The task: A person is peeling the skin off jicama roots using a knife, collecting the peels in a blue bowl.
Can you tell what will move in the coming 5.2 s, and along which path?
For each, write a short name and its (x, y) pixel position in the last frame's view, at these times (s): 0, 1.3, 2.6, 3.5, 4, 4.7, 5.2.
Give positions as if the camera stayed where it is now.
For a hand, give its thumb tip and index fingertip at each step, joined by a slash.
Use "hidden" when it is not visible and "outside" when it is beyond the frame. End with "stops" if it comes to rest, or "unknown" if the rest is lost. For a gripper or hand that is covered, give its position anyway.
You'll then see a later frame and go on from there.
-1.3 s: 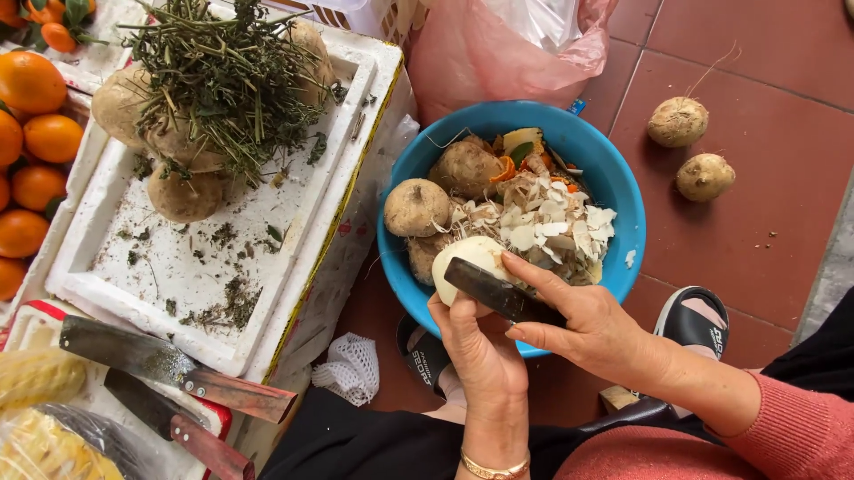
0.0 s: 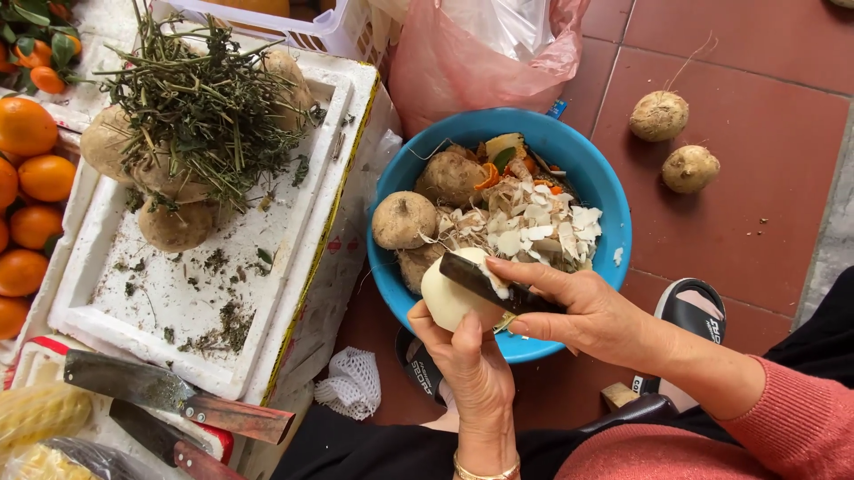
peeled white jicama: (462, 291) (461, 289) (483, 290) (496, 298) (506, 298) (512, 303) (507, 307)
dark-bladed knife with brown wooden handle: (536, 305) (557, 320) (584, 315) (572, 302) (619, 286) (607, 301) (581, 306)
left hand: (471, 315)/(444, 300) (436, 300)/(460, 267) (478, 298)/(459, 278) (498, 307)/(475, 277) (500, 312)/(479, 275) (514, 315)/(489, 278) (513, 321)/(489, 280)
right hand: (517, 324)/(490, 262) (538, 346)/(517, 271) (569, 339)/(542, 258) (555, 321)/(524, 256) (580, 257)/(545, 230) (576, 299)/(524, 248) (567, 331)/(526, 269)

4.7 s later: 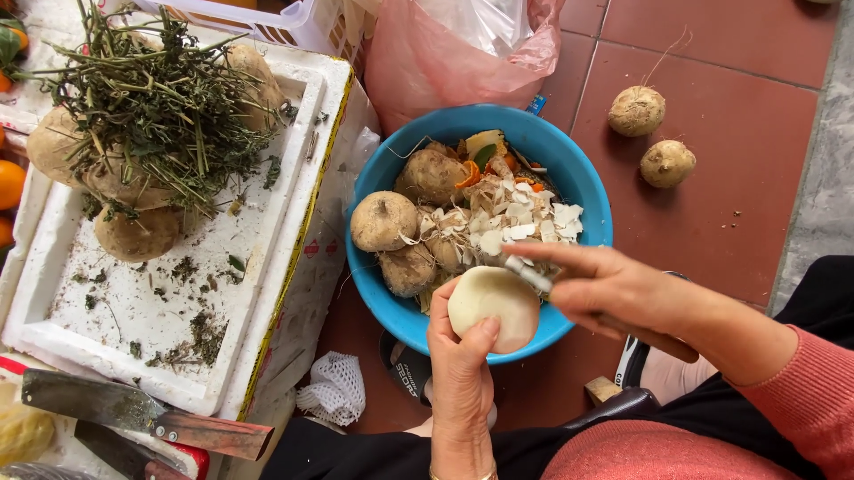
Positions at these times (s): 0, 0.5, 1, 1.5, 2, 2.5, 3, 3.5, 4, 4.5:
peeled white jicama: (492, 308) (487, 312) (494, 313) (493, 315) (498, 310) (487, 303) (486, 307) (488, 295) (478, 294) (497, 296)
dark-bladed knife with brown wooden handle: (587, 304) (561, 311) (600, 278) (561, 313) (608, 302) (580, 321) (558, 308) (603, 284) (575, 323) (601, 254)
left hand: (494, 321)/(468, 282) (493, 328)/(468, 284) (494, 329)/(468, 282) (509, 325)/(479, 290) (504, 322)/(479, 281) (521, 333)/(476, 279) (518, 321)/(481, 280) (513, 319)/(467, 272) (509, 321)/(462, 278) (528, 321)/(474, 282)
right hand: (556, 303)/(503, 251) (547, 337)/(505, 273) (575, 265)/(534, 239) (548, 341)/(509, 269) (583, 317)/(532, 252) (568, 352)/(532, 273) (544, 333)/(506, 276) (582, 284)/(543, 207) (561, 350)/(529, 272) (575, 236)/(536, 200)

